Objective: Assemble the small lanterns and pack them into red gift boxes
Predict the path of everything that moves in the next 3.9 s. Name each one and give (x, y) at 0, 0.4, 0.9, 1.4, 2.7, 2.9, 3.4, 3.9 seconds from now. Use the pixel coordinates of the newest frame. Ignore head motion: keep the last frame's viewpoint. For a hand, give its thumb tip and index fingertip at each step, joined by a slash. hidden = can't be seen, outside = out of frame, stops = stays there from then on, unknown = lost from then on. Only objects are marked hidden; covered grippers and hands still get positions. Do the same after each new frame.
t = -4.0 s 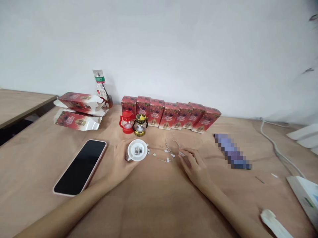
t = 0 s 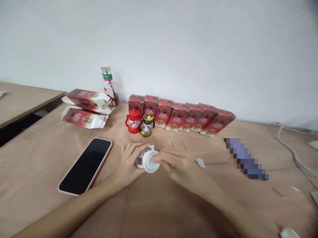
white mini lantern: (147, 159) (146, 156) (145, 155) (144, 155) (144, 154) (142, 150) (139, 155) (139, 153)
small white battery cover: (151, 162) (148, 158) (147, 156) (145, 157) (145, 155) hidden hidden hidden
left hand: (150, 161)/(150, 147) (149, 159)/(148, 144) (147, 157)/(147, 144) (146, 157)/(145, 146) (147, 156)/(146, 145) (142, 153)/(143, 141) (141, 158)/(145, 156) (142, 159)/(141, 159)
right hand: (159, 158)/(153, 166) (156, 162)/(147, 157) (148, 172)/(147, 158) (149, 172)/(148, 158) (163, 157)/(162, 156) (165, 156)/(163, 156) (175, 153)/(173, 154) (175, 151)/(173, 154)

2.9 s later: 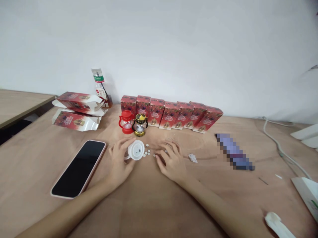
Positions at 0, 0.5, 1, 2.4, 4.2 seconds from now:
white mini lantern: (136, 150) (132, 155) (132, 153) (132, 152) (149, 170)
left hand: (135, 153)/(136, 141) (135, 157)/(138, 155) (135, 159)/(134, 159) (130, 154)/(127, 147) (150, 174)/(153, 163)
right hand: (158, 154)/(157, 155) (169, 151)/(167, 152) stops

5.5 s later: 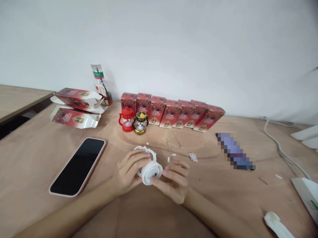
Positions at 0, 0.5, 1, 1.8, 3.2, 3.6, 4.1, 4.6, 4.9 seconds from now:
white mini lantern: (149, 168) (148, 167) (146, 164) (134, 153) (134, 147) stops
left hand: (150, 174)/(152, 161) (150, 172)/(152, 160) (149, 169)/(150, 157) (136, 161)/(151, 161) (133, 151)/(139, 144) stops
right hand: (149, 177)/(146, 177) (158, 172)/(153, 176) (148, 180)/(151, 173) (154, 165)/(149, 163) (150, 169)/(146, 172) (151, 172)/(144, 171) (155, 171)/(145, 170) (155, 167)/(148, 167) (154, 164)/(153, 166)

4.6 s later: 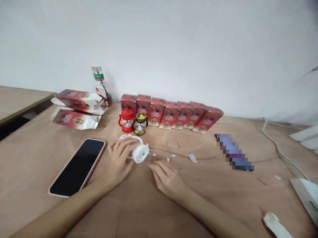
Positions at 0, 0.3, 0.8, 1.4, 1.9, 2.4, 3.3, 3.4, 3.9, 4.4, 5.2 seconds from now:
right hand: (154, 168)/(147, 168) (153, 165)/(153, 167) (151, 163)/(152, 166) (151, 164)/(152, 167) (153, 165)/(151, 164) (152, 165)/(153, 163) (152, 165)/(153, 163) (152, 165)/(153, 163) (152, 165)/(153, 163) (153, 165)/(153, 165) (156, 166)/(153, 170)

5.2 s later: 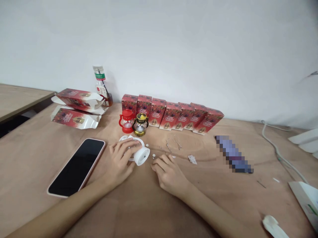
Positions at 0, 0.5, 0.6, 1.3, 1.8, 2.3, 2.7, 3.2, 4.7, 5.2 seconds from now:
white mini lantern: (135, 150) (135, 151) (135, 151) (142, 161) (141, 162) (141, 162) (141, 163) (133, 160) (139, 150) (142, 152)
left hand: (132, 155)/(141, 149) (132, 155)/(142, 149) (132, 155)/(141, 148) (146, 164)/(147, 155) (144, 163)/(147, 156) (143, 163)/(145, 157) (142, 164)/(147, 157) (138, 163)/(137, 151) (136, 145)/(132, 143) (139, 148)/(134, 145)
right hand: (156, 167)/(153, 171) (155, 167)/(150, 166) (157, 165)/(153, 165) (159, 169)/(153, 167) (159, 168)/(152, 170) (156, 168)/(155, 169) (158, 169)/(153, 170) (163, 163)/(160, 160) (157, 163)/(165, 146) (154, 164)/(161, 147)

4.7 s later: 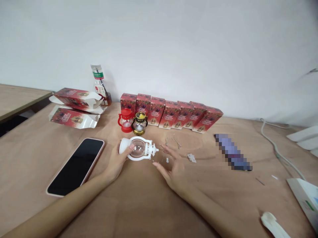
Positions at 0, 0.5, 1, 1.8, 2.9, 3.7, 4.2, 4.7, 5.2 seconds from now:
white mini lantern: (138, 149) (141, 151) (141, 152) (140, 153) (139, 153) (148, 160) (151, 163) (143, 201) (143, 201)
left hand: (135, 144)/(131, 142) (138, 147)/(133, 144) (138, 146)/(134, 143) (139, 148)/(135, 144) (139, 151)/(131, 144) (145, 171)/(143, 151) (146, 175)/(147, 157) (102, 142)/(104, 132) (88, 124)/(86, 117)
right hand: (157, 162)/(164, 145) (154, 163)/(160, 146) (155, 163)/(161, 148) (154, 165)/(159, 148) (157, 161)/(157, 146) (151, 180)/(140, 176) (153, 187)/(143, 184) (168, 188)/(152, 164) (148, 161)/(143, 159)

